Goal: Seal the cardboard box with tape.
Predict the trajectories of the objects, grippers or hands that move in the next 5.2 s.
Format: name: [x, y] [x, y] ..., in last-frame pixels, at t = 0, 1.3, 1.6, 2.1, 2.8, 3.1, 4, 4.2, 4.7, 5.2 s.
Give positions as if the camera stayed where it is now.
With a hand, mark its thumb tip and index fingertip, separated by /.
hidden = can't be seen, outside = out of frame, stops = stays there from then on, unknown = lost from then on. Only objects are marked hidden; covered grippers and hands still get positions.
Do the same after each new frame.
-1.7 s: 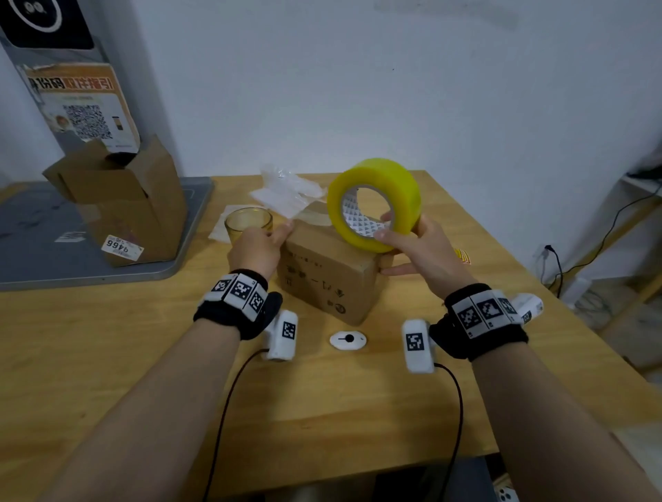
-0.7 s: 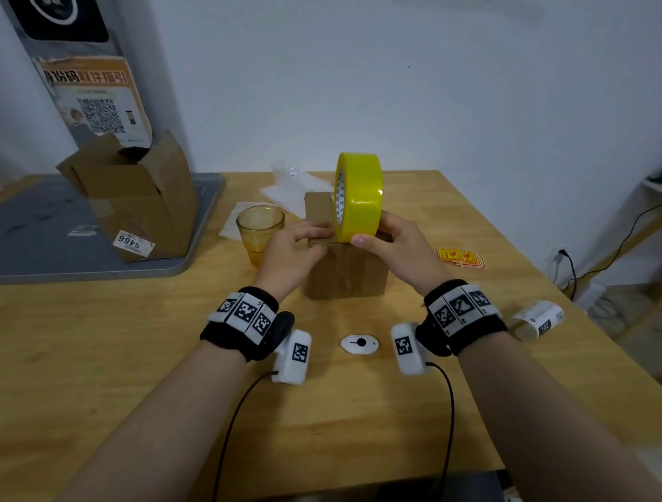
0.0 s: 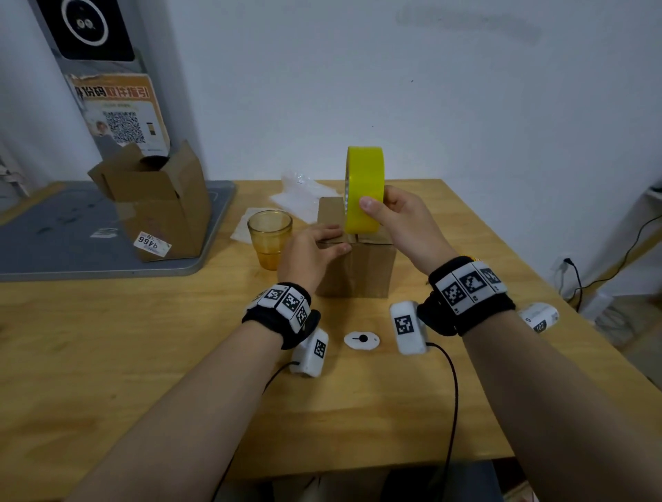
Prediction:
small closed cardboard box: [356, 254] [359, 236] [362, 238] [361, 229] [361, 229] [361, 229] [376, 245] stops
yellow tape roll: [364, 190] [381, 273] [373, 283] [362, 273] [363, 274] [364, 275] [318, 279] [321, 279] [312, 285] [309, 289]
small white oval cutter: [362, 340] [362, 340] [362, 340] [362, 340] [362, 340] [362, 341] [355, 209] [348, 211] [351, 209] [343, 232]
left hand: [349, 245]/[342, 229] [346, 233]/[349, 223] [345, 233]/[349, 223] [340, 224]/[348, 214] [346, 242]/[346, 247] [359, 251]/[360, 260] [336, 240]/[320, 246] [342, 238]/[333, 248] [334, 248]/[332, 260] [331, 251]/[331, 256]
right hand: [360, 197]/[357, 200] [366, 236]/[365, 250] [360, 254]/[359, 271] [353, 262]/[351, 266] [363, 324]/[385, 329] [359, 345]/[377, 339] [358, 210]/[352, 197] [349, 211]/[342, 199] [353, 207]/[348, 194] [334, 231]/[336, 231]

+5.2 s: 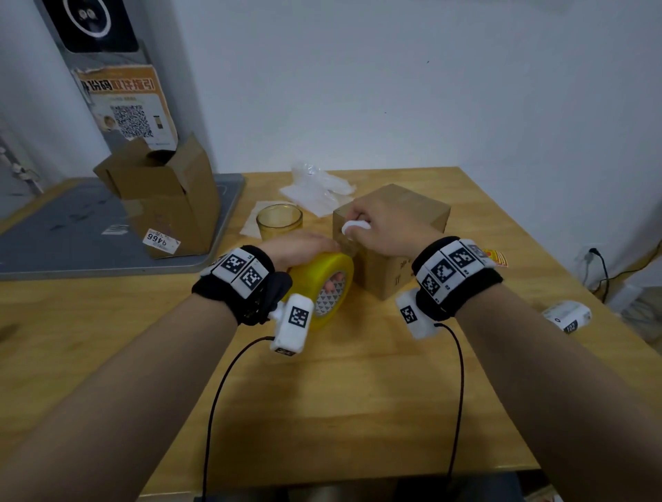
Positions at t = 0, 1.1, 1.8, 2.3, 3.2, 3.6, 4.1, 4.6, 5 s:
small closed cardboard box: [391, 238] [391, 238] [391, 238] [386, 240] [360, 242] [372, 241] stops
yellow tape roll: [321, 287] [318, 287] [299, 287] [301, 286] [311, 294] [347, 258] [369, 273] [373, 287] [373, 276]
small white oval cutter: [356, 227] [362, 242] [336, 329] stops
left hand: [343, 247]/[343, 252] [336, 243]/[333, 249] [311, 243]/[314, 245] [315, 241]/[317, 244] [318, 241]/[322, 241] [339, 219]/[351, 212] [355, 215]/[352, 210] [357, 229]/[352, 235] [336, 214]/[339, 217]
right hand: [346, 226]/[348, 226] [356, 240]/[354, 244] [346, 235]/[343, 247] [352, 219]/[369, 239] [353, 223]/[353, 226] [341, 232]/[338, 244] [357, 255]/[346, 261] [359, 270]/[350, 281] [364, 274]/[363, 280]

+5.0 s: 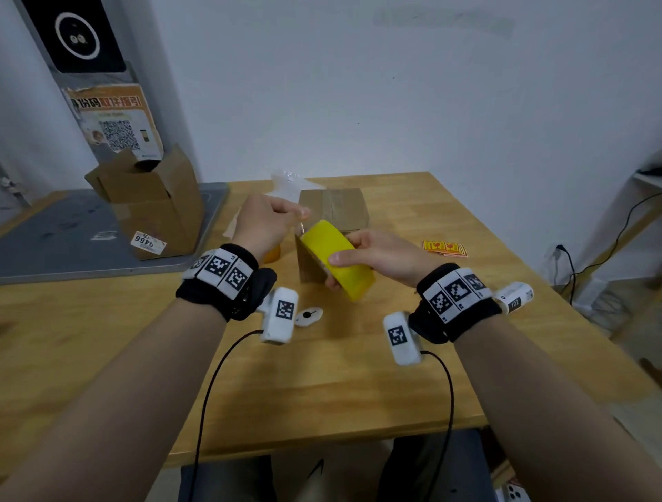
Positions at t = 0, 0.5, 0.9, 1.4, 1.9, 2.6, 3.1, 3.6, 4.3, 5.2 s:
small closed cardboard box: [332, 230] [332, 230] [332, 230] [332, 230] [332, 230] [330, 220] stops
yellow tape roll: [336, 260] [385, 248] [404, 230] [399, 230] [395, 228] [388, 222] [378, 240] [366, 245] [382, 256] [387, 263]
left hand: [304, 209]/[306, 211] [269, 202]/[269, 204] [280, 230]/[279, 228] [283, 227]/[281, 225] [289, 226]/[291, 226] [290, 224]/[295, 235] [324, 230]/[283, 207] [329, 225]/[327, 218] [327, 226]/[326, 217] [319, 317]/[309, 310]
right hand: [327, 257]/[329, 265] [371, 225]/[394, 246] [377, 218]/[411, 218] [373, 219]/[411, 222] [369, 217]/[407, 221] [361, 214]/[397, 211] [345, 218]/[382, 223] [345, 226]/[361, 234] [348, 235]/[376, 235] [350, 240]/[383, 252]

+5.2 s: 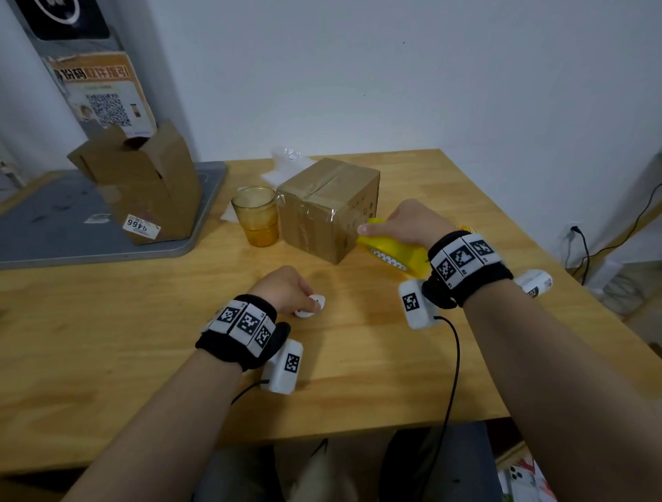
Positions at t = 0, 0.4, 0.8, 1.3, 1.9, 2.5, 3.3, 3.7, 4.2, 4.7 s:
small closed cardboard box: [328, 208] [328, 208] [328, 208] [329, 202] [323, 197] [315, 195] stops
yellow tape roll: [394, 249] [402, 249] [395, 249] [377, 258] [346, 254] [359, 247] [355, 252] [355, 252] [351, 256] [327, 268]
small white oval cutter: [311, 305] [361, 228] [361, 220] [351, 223] [327, 214] [350, 183] [321, 205] [322, 208] [376, 214] [378, 275]
left hand: [321, 306]/[310, 298] [364, 225]/[361, 229] [364, 218]/[365, 222] [332, 211]/[334, 200] [299, 211]/[288, 208] [331, 221]/[338, 223] [324, 224]/[329, 224] [323, 224]/[328, 224] [322, 223]/[327, 224] [303, 229]/[309, 225]
right hand: [354, 224]/[389, 237] [374, 228]/[384, 213] [368, 223]/[368, 233] [343, 225]/[350, 237] [318, 213]/[325, 229] [352, 184]/[346, 190] [321, 209]/[324, 202] [324, 209]/[325, 206] [374, 216]/[385, 221] [356, 236]/[369, 243]

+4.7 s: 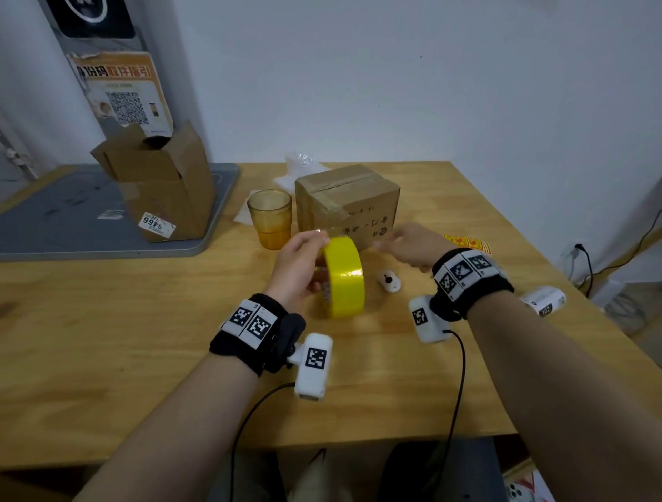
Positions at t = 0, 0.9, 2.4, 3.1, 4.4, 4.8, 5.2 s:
yellow tape roll: [342, 275] [314, 288] [216, 256] stops
left hand: [322, 236]/[328, 232] [306, 240]/[307, 241] [337, 192]/[312, 181] [334, 198]/[306, 197] [295, 210]/[307, 206] [300, 191]/[310, 185] [337, 210]/[330, 195]
right hand: [372, 245]/[384, 252] [316, 248]/[317, 249] [377, 219]/[375, 192] [344, 196]/[382, 177] [372, 208]/[371, 207] [383, 174]/[374, 172] [344, 220]/[344, 198]

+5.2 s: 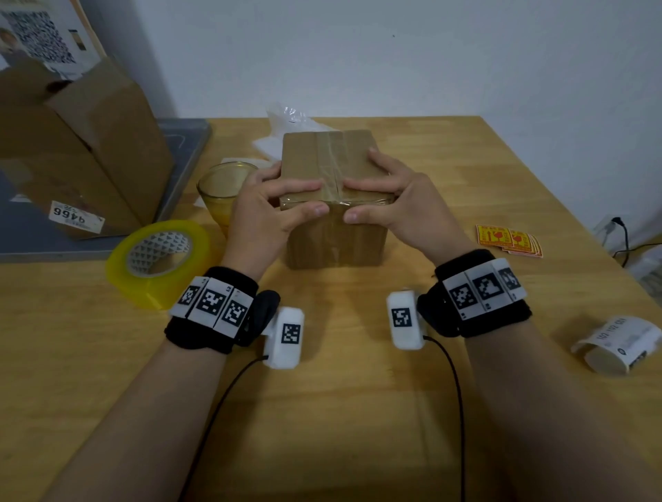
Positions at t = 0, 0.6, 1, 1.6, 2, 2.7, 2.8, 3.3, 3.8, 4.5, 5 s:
small closed cardboard box: [334, 200] [335, 199] [333, 202] [357, 206] [356, 201] [365, 205] [363, 215] [350, 216] [323, 234] [328, 228] [328, 228]
yellow tape roll: [160, 263] [160, 263] [160, 263] [160, 263] [160, 263] [160, 263] [160, 263] [160, 263] [148, 263] [223, 262] [287, 235]
left hand: [330, 203]/[319, 179] [298, 200]/[301, 190] [296, 197]/[292, 169] [342, 192]/[309, 169] [347, 187]/[294, 162] [316, 206]/[301, 171] [324, 203]/[309, 174] [371, 244]/[344, 192] [250, 264]/[209, 234] [207, 266]/[207, 263] [224, 197]/[224, 214]
right hand: [341, 219]/[342, 182] [381, 209]/[378, 201] [381, 209]/[371, 184] [424, 147]/[407, 137] [391, 153]/[408, 135] [399, 176]/[418, 170] [410, 180]/[418, 194] [373, 196]/[392, 184] [336, 207]/[341, 209] [226, 242]/[258, 280] [266, 239]/[280, 240]

